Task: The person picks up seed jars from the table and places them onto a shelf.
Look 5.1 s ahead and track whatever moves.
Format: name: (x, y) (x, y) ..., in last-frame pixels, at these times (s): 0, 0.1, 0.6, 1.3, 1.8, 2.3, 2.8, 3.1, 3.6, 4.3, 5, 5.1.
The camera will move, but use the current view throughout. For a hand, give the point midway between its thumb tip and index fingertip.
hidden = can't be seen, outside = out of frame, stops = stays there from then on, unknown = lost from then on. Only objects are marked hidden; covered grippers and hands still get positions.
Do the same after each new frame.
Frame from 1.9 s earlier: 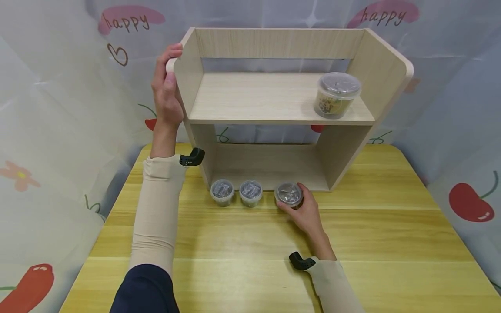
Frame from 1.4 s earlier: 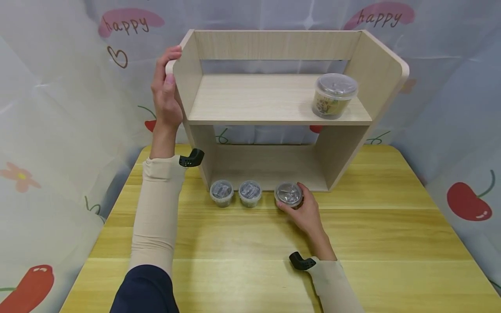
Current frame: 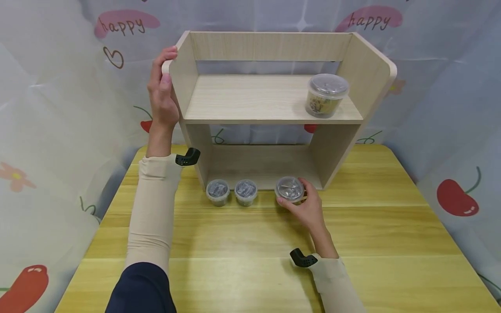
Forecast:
clear lidded jar of yellow seeds: (290, 191) (290, 191) (290, 190) (293, 187) (295, 185) (296, 182) (298, 179) (297, 176) (295, 171) (291, 165) (293, 159) (294, 158)
right hand: (292, 190) (292, 190) (292, 189) (295, 187) (297, 184) (299, 180) (301, 178) (300, 174) (298, 169) (292, 162) (295, 156) (296, 155)

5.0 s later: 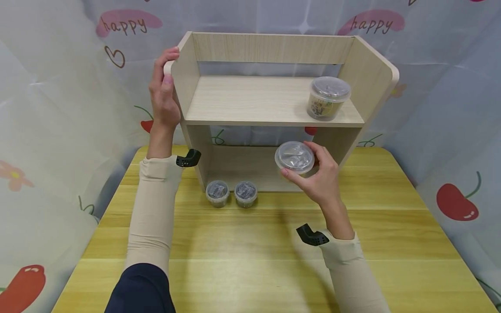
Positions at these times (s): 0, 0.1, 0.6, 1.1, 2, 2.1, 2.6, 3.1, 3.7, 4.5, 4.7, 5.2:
clear lidded jar of yellow seeds: (294, 161) (294, 160) (297, 157) (298, 154) (298, 147) (298, 146) (296, 139) (297, 132) (297, 125) (295, 119) (294, 118) (290, 116)
right hand: (296, 158) (297, 157) (299, 152) (301, 149) (301, 142) (300, 140) (300, 131) (300, 124) (300, 117) (297, 111) (296, 110) (292, 107)

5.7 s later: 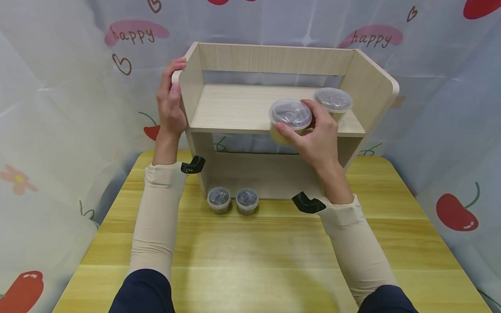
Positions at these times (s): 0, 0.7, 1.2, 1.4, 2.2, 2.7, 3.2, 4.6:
clear lidded jar of yellow seeds: (290, 121) (285, 118) (282, 116) (281, 115) (276, 112) (274, 111) (272, 109) (268, 106)
right hand: (292, 114) (288, 110) (285, 108) (284, 107) (278, 104) (276, 103) (274, 101) (271, 98)

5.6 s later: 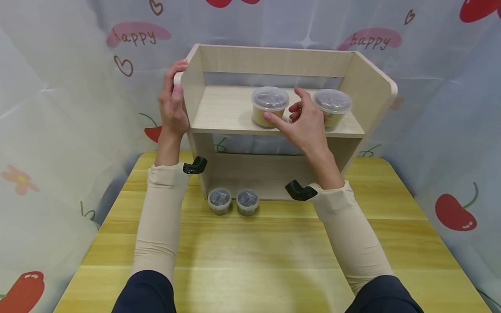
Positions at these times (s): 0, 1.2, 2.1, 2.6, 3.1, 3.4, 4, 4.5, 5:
right hand: (284, 102) (295, 117) (301, 133) (299, 140) (294, 148) (293, 151) (288, 157) (285, 161) (282, 164)

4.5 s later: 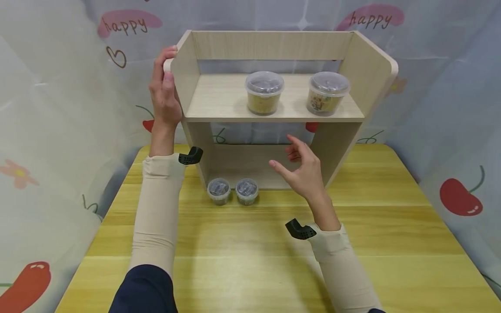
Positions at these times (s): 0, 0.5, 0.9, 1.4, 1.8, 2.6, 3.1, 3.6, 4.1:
right hand: (282, 150) (279, 153) (276, 156) (273, 160) (269, 164) (265, 169) (263, 172) (262, 175) (262, 178)

